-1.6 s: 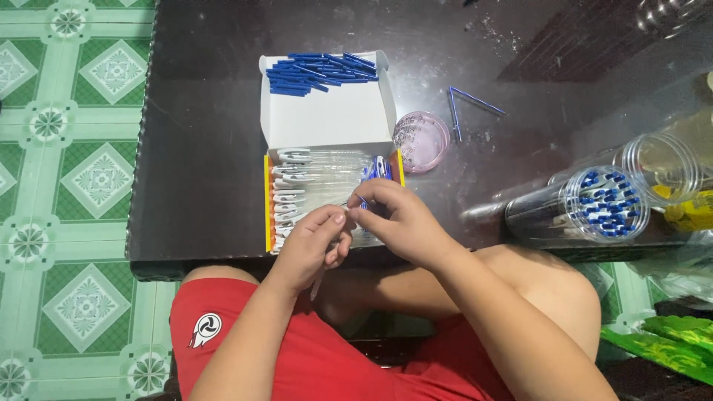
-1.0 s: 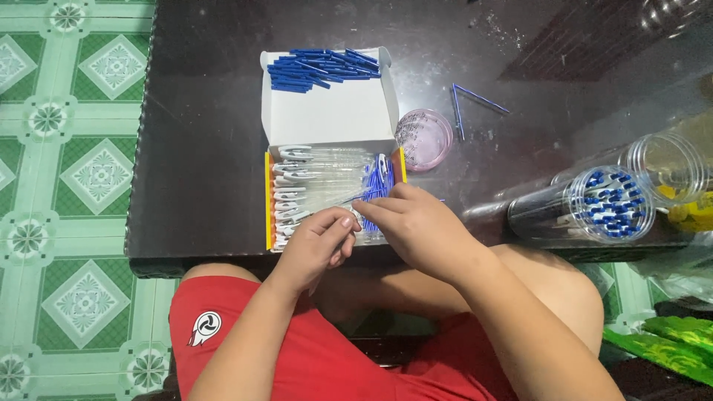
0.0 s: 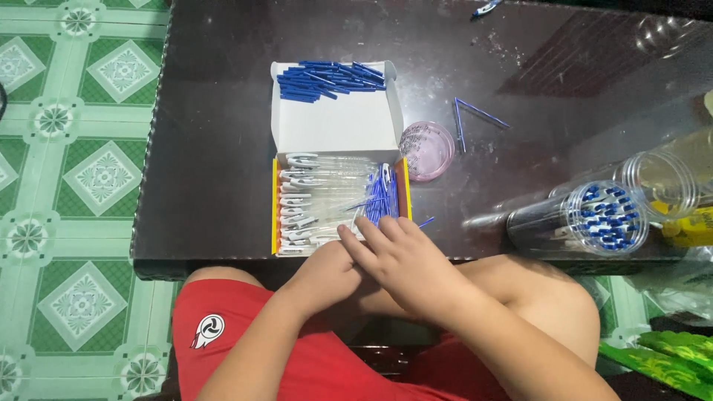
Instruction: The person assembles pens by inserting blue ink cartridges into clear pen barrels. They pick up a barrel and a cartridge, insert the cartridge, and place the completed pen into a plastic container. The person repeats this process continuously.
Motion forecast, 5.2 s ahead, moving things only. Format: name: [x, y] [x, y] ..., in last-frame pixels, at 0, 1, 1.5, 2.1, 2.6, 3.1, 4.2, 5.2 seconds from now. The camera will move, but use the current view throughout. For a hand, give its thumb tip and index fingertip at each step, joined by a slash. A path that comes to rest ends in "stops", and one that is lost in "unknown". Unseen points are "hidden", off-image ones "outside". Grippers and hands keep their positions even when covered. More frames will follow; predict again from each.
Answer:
thin blue ink cartridge: [401, 234] [363, 198] [364, 205] [381, 217] [381, 215] [382, 215] hidden hidden
blue plastic pen tube: hidden hidden [352, 118] [421, 192] [418, 197] [425, 192] [358, 239] [360, 241]
left hand: [363, 262]/[378, 260] [356, 211]/[368, 215] [357, 216]/[369, 221] [367, 233]/[377, 243] [368, 234]/[376, 244] [369, 234]/[378, 243] [359, 231]/[376, 212] [364, 242]/[376, 207]
right hand: [383, 279]/[344, 230] [332, 107]/[339, 101] [359, 125]/[362, 124] [433, 185]/[423, 179] [431, 194]/[421, 183] [439, 189]/[428, 179] [372, 220]/[362, 212] [359, 233]/[362, 236]

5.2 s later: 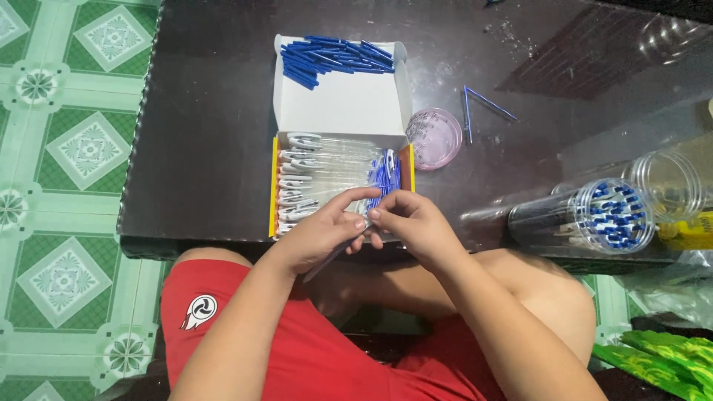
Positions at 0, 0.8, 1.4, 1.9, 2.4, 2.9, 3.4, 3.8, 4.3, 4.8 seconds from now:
clear pen barrel with white clip: [338, 250] [359, 229] [369, 219] [368, 222] [368, 224] [376, 216] [679, 231] [621, 208] [602, 209] [593, 206]
blue plastic pen tube: [362, 225] [379, 212] [395, 197] [392, 203] [392, 206] [394, 203] outside hidden hidden hidden
left hand: [366, 225]/[380, 191] [371, 229]/[379, 188] [364, 217]/[381, 214] [366, 220]/[380, 216] [366, 221]/[381, 215] [368, 220]/[383, 215] [369, 220]/[383, 229] [367, 218]/[380, 224] [366, 218]/[381, 224] [315, 186]/[328, 181]
right hand: [362, 216]/[365, 219] [386, 187]/[394, 212] [417, 186]/[411, 179] [416, 189]/[409, 191] [415, 194]/[410, 194] [405, 196]/[402, 188] outside/[711, 269] [639, 199]/[647, 198] [622, 201]/[625, 200] [610, 202]/[608, 202]

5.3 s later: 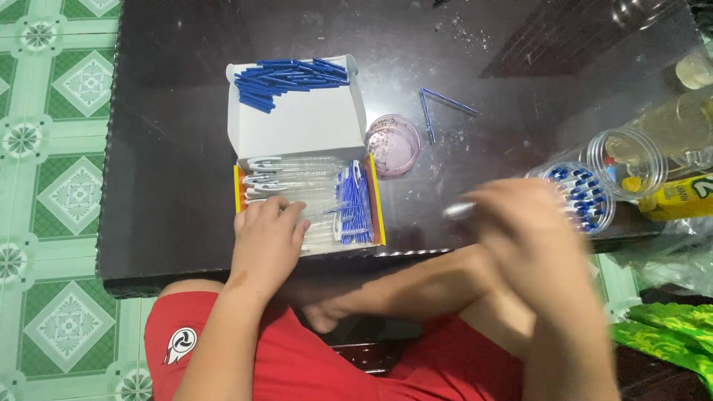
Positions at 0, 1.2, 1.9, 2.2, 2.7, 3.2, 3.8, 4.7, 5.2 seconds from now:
clear pen barrel with white clip: hidden hidden [311, 242] [315, 249] [310, 231] [315, 239] [311, 252] [303, 264] [287, 262]
left hand: [304, 222]/[302, 206] [263, 203]/[246, 178] [298, 217]/[305, 205] [320, 228]/[306, 210] [306, 216]/[285, 187] [311, 223]/[298, 185] [308, 225]/[302, 196] [318, 216]/[333, 216] [295, 208]/[309, 211]
right hand: [478, 221]/[461, 207] [366, 245]/[358, 236] [363, 234]/[349, 226] [364, 228]/[359, 213] [362, 229]/[354, 217] [352, 215]/[358, 209] [391, 161]/[394, 151] [336, 192]/[335, 187] [332, 182]/[325, 171]

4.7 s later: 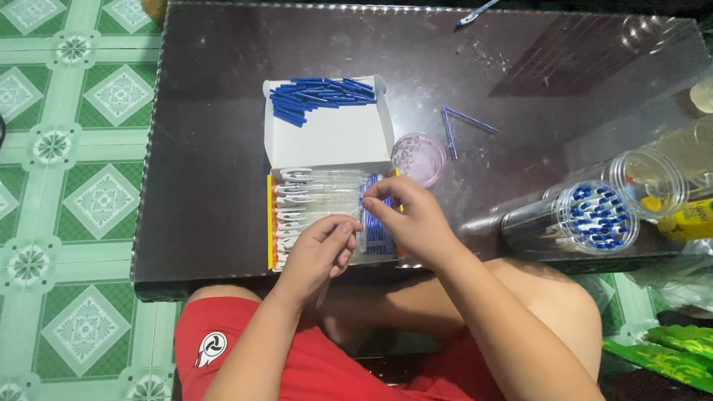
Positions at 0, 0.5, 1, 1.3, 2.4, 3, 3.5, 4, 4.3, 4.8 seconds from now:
clear pen barrel with white clip: [332, 270] [317, 267] [294, 257] [296, 256] [290, 255] [291, 256] [307, 261] [314, 248] stops
clear pen barrel with white clip: hidden hidden hidden hidden [324, 210] [323, 211] [334, 205] [334, 205] [334, 205] [334, 188]
left hand: [348, 223]/[361, 224] [326, 215]/[338, 219] [285, 208]/[296, 211] [290, 210]/[300, 212] [267, 207]/[276, 210] [269, 207]/[280, 210] [301, 212]/[313, 218] [303, 218]/[321, 219] [298, 219]/[318, 218] [293, 217]/[313, 214]
right hand: [368, 200]/[367, 196] [365, 191]/[357, 180] [387, 232]/[373, 228] [383, 230]/[374, 226] [371, 222]/[356, 215] [376, 220]/[361, 218] [411, 203]/[411, 195] [378, 226]/[376, 222] [372, 225]/[377, 218] [364, 224]/[374, 218]

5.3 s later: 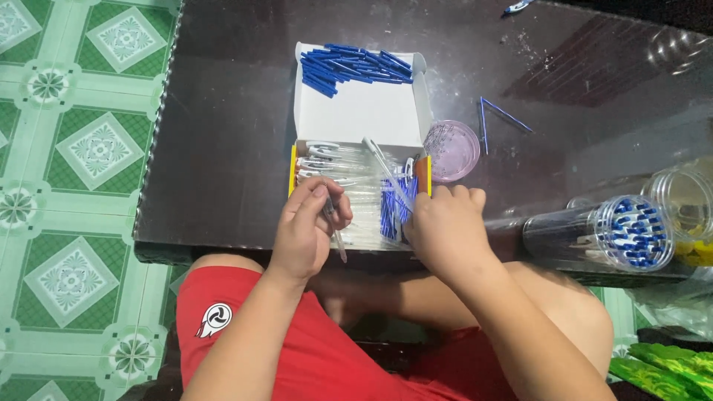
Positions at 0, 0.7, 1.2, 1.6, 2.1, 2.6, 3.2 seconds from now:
clear pen barrel with white clip: [334, 226] [356, 256] [362, 254] [361, 254] [360, 254] [347, 241] [323, 233]
thin blue ink cartridge: hidden [441, 172] [434, 185] [433, 187] [414, 197] [354, 186] [332, 171]
left hand: [322, 188]/[338, 190] [374, 214]/[386, 221] [378, 220]/[391, 225] [378, 218]/[391, 225] [385, 225]/[397, 234] [348, 199]/[362, 205] [326, 188]/[339, 195]
right hand: [419, 220]/[429, 214] [420, 195]/[422, 184] [417, 196]/[419, 188] [420, 199]/[419, 190] [402, 211]/[399, 201] [372, 177]/[365, 128] [339, 107]/[342, 102]

